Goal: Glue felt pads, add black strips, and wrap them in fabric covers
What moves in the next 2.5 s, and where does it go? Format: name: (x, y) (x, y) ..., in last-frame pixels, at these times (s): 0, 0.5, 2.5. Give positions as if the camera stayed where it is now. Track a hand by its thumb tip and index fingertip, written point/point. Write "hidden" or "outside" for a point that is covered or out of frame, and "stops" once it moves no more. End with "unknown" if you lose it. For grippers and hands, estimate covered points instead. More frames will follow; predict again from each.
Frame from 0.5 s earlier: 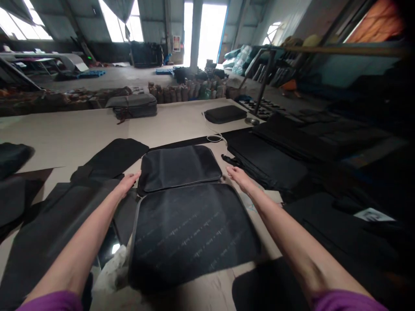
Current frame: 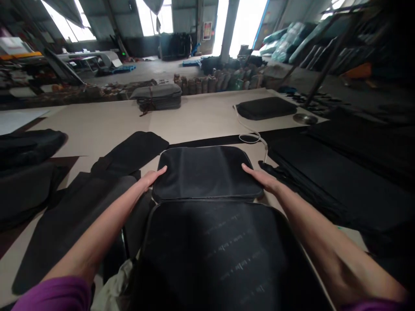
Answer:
stack of black fabric-covered pads: (206, 173) (208, 174) (206, 160)
left hand: (167, 167)/(165, 175) (167, 161)/(171, 169) (162, 169)/(161, 154)

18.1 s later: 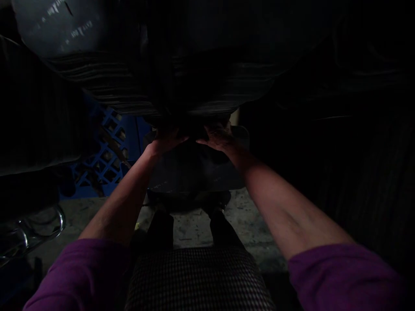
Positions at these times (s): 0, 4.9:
left hand: (187, 138)/(182, 126) outside
right hand: (198, 139)/(204, 126) outside

